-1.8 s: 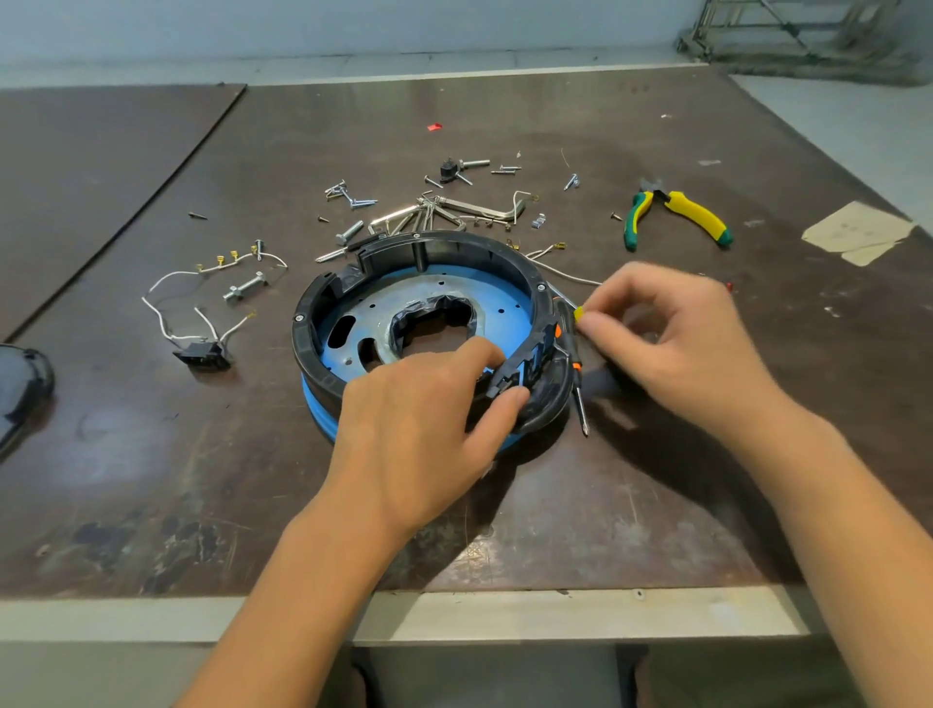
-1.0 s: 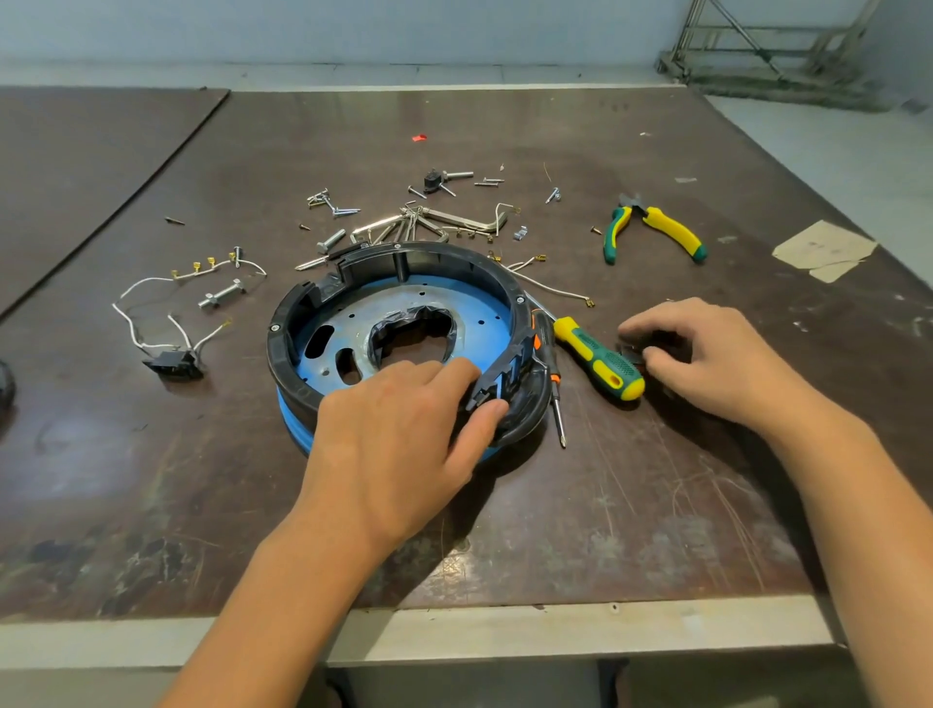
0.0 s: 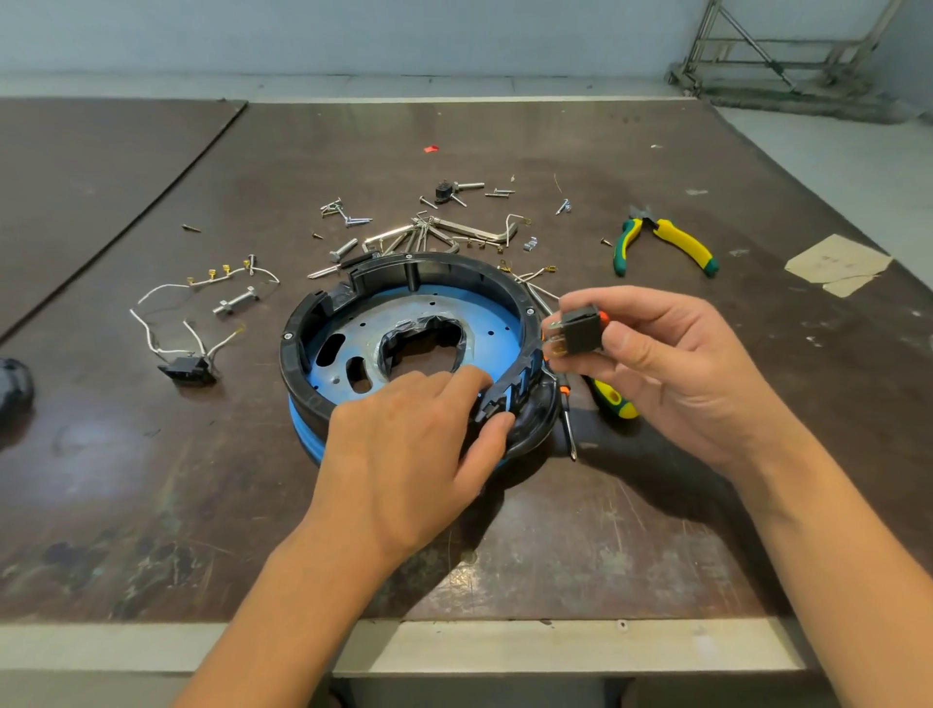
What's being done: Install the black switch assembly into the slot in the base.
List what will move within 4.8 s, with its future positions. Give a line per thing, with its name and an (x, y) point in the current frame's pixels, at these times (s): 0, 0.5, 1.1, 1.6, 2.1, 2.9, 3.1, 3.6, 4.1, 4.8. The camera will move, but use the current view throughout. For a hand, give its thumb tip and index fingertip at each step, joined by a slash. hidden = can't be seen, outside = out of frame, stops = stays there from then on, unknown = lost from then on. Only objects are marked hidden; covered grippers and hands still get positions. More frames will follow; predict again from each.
small black switch with red button: (580, 330) (543, 371) (531, 405) (526, 408) (514, 405) (502, 400) (499, 401) (513, 413) (513, 420) hidden
left hand: (509, 407)/(485, 387) (508, 407)/(481, 384) (524, 407)/(471, 405) (531, 428)/(466, 337) (518, 421)/(482, 381) (512, 415)/(493, 366) (511, 412)/(495, 363) (506, 416)/(504, 373) (517, 422)/(508, 389) (515, 404)/(496, 394)
right hand: (601, 329)/(562, 297) (554, 361)/(539, 341) (546, 442)/(536, 397) (529, 421)/(543, 419) (527, 416)/(536, 409) (508, 405)/(522, 391) (500, 401)/(519, 372) (528, 410)/(503, 360) (529, 431)/(507, 391) (668, 367)/(657, 326)

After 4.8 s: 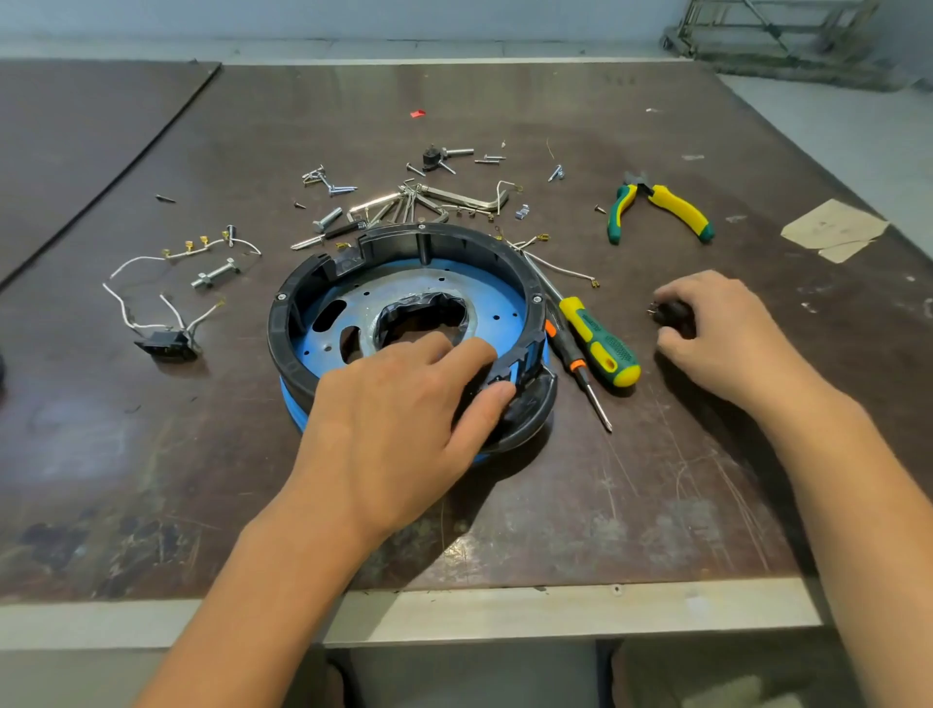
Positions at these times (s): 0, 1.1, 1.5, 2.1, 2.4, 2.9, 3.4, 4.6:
round blue and black base: (413, 339) (387, 348) stops
small black switch with red button: (672, 314) (514, 386) (514, 395) (493, 394) (489, 393) (489, 390) (493, 391) (486, 376)
left hand: (509, 370)/(488, 361) (506, 394)/(476, 377) (512, 407)/(479, 375) (527, 415)/(483, 372) (530, 410)/(485, 370) (519, 402)/(480, 374) (499, 402)/(487, 355) (497, 385)/(486, 347)
right hand: (663, 335)/(652, 293) (535, 367)/(509, 360) (529, 378)/(522, 376) (504, 391)/(517, 397) (499, 395)/(518, 399) (501, 400)/(514, 391) (516, 394)/(492, 336) (501, 384)/(486, 342)

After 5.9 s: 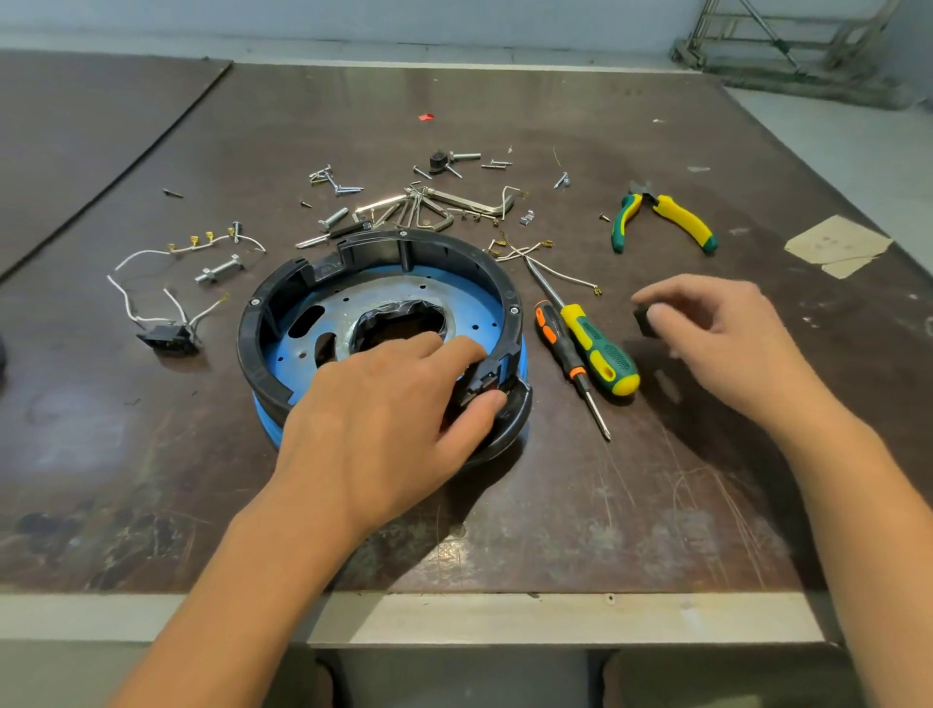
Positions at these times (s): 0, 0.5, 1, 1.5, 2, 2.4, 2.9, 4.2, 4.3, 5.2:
small black switch with red button: (647, 318) (523, 377) (512, 372) (510, 375) (508, 374) (506, 373) (506, 354) (489, 346) (488, 343) hidden
left hand: (506, 382)/(484, 356) (504, 381)/(483, 360) (505, 387)/(488, 347) (503, 387)/(497, 326) (502, 394)/(498, 333) (503, 395)/(498, 334) (516, 363)/(480, 347) (502, 352)/(478, 335) (503, 351)/(476, 321) (312, 318)/(342, 318)
right hand: (656, 306)/(632, 303) (547, 382)/(531, 364) (522, 384)/(524, 367) (530, 372)/(496, 321) (529, 379)/(497, 320) (526, 378)/(494, 323) (515, 377)/(490, 325) (497, 373)/(478, 317) (497, 379)/(478, 315) (402, 371)/(438, 309)

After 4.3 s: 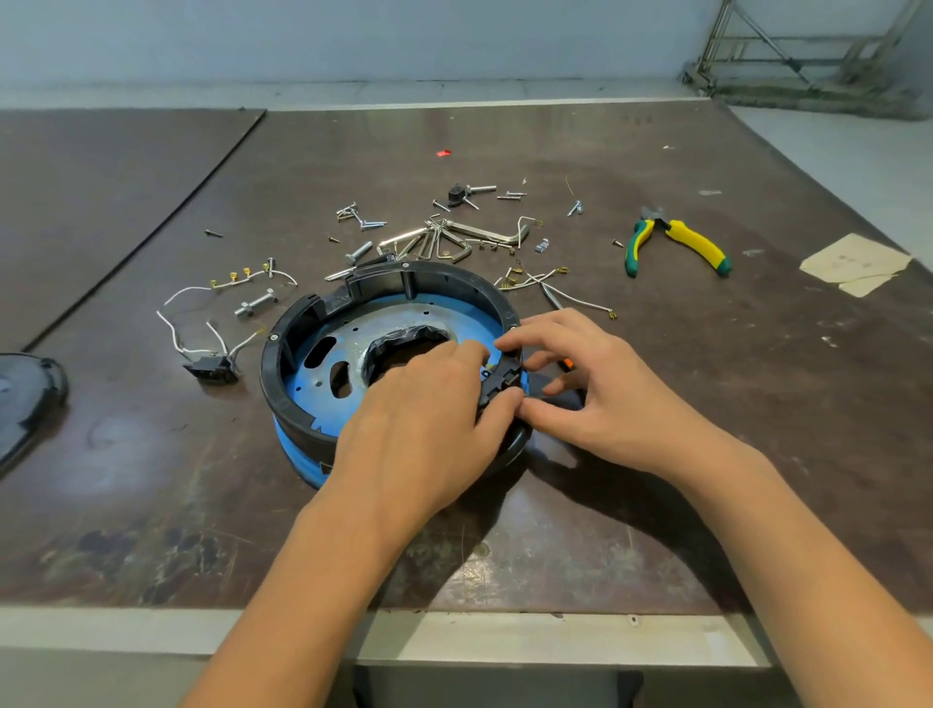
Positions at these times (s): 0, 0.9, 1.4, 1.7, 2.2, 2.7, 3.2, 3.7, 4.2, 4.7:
round blue and black base: (395, 374) (403, 383) (389, 405) (417, 467) (405, 424) (386, 427) (339, 407) (347, 402) (316, 403) (353, 402)
left hand: (521, 377)/(495, 349) (344, 348)/(370, 347) (392, 462)/(403, 433) (340, 375)/(350, 334) (333, 396)/(314, 458) (376, 433)/(345, 503) (376, 396)/(359, 467) (369, 422)/(368, 434) (285, 319)/(311, 376) (228, 375)/(226, 344)
right hand: (516, 403)/(497, 343) (428, 398)/(460, 337) (473, 398)/(493, 311) (508, 410)/(462, 317) (463, 304)/(490, 258) (535, 334)/(553, 315) (568, 308)/(580, 338) (602, 306)/(587, 296) (527, 269)/(534, 263) (484, 339)/(451, 281)

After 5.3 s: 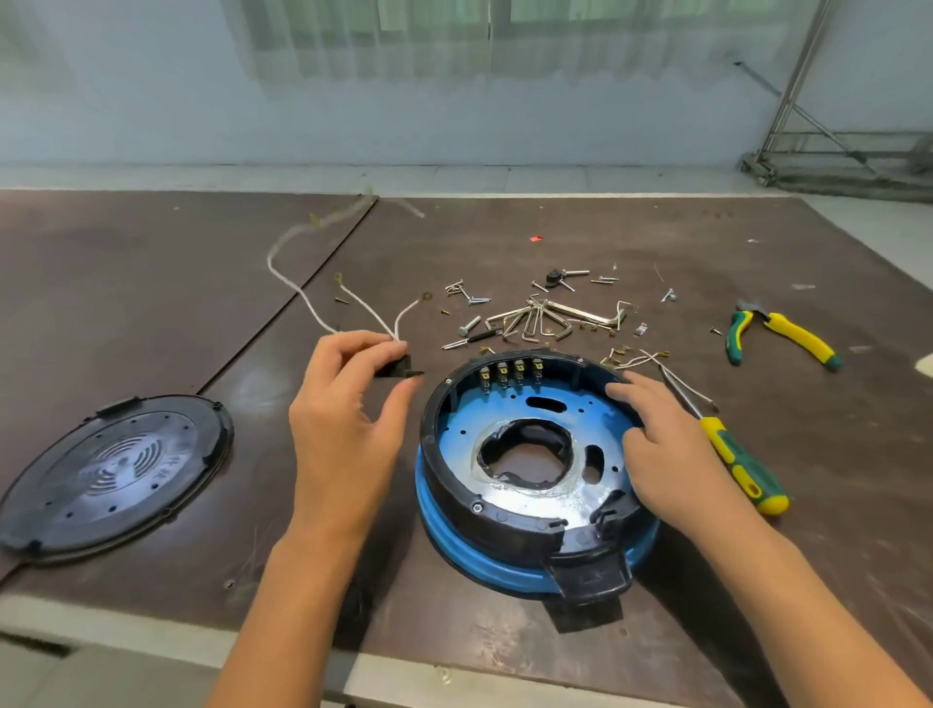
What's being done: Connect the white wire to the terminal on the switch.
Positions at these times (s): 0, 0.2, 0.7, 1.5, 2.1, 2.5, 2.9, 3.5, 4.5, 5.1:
black switch assembly with white wires: (392, 366) (451, 372) (562, 459) (576, 491) (581, 497) (578, 503) (587, 507) (599, 511) (594, 525) (596, 527)
left hand: (412, 376)/(401, 342) (461, 385)/(450, 350) (587, 464)/(591, 427) (599, 512)/(597, 479) (573, 548)/(586, 493) (563, 544)/(580, 511) (589, 531)/(598, 498) (576, 518)/(600, 505) (581, 553)/(596, 512) (579, 545)/(602, 512)
right hand: (636, 426)/(607, 377) (609, 415)/(601, 374) (622, 392)/(608, 349) (595, 449)/(580, 444) (598, 499)/(607, 496) (602, 507)/(611, 503) (603, 510)/(616, 510) (610, 498)/(602, 501) (592, 505)/(601, 506) (595, 502)/(605, 510)

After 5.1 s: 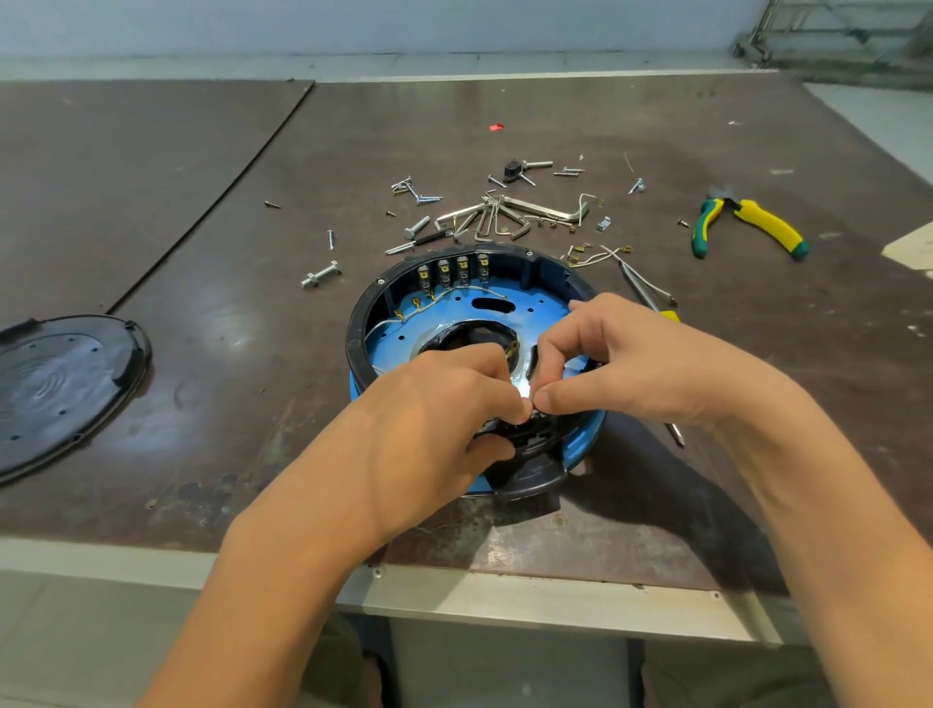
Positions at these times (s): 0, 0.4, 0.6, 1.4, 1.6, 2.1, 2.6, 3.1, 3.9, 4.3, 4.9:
round blue and black base: (477, 368) (477, 368) (477, 368) (511, 405) (511, 408) (511, 406) (511, 406) (511, 407) (528, 450) stops
black switch assembly with white wires: (531, 423) (531, 421) (531, 422) (560, 462) (560, 462) (560, 462) (560, 462) (560, 462) (558, 538) (551, 533) (548, 531)
left hand: (513, 443)/(539, 409) (514, 435)/(539, 410) (515, 437)/(537, 418) (410, 347)/(404, 380) (414, 356)/(413, 375) (443, 333)/(454, 326) (462, 350)/(441, 365) (470, 366)/(452, 357) (484, 374)/(463, 380) (474, 365)/(469, 370) (481, 347)/(471, 355)
right hand: (529, 398)/(540, 406) (523, 398)/(535, 406) (520, 401)/(535, 407) (566, 423)/(539, 401) (542, 329)/(528, 318) (505, 351)/(499, 293) (528, 329)/(509, 309) (526, 341)/(513, 342) (509, 363)/(518, 357) (514, 360)/(522, 362) (511, 357)/(524, 362)

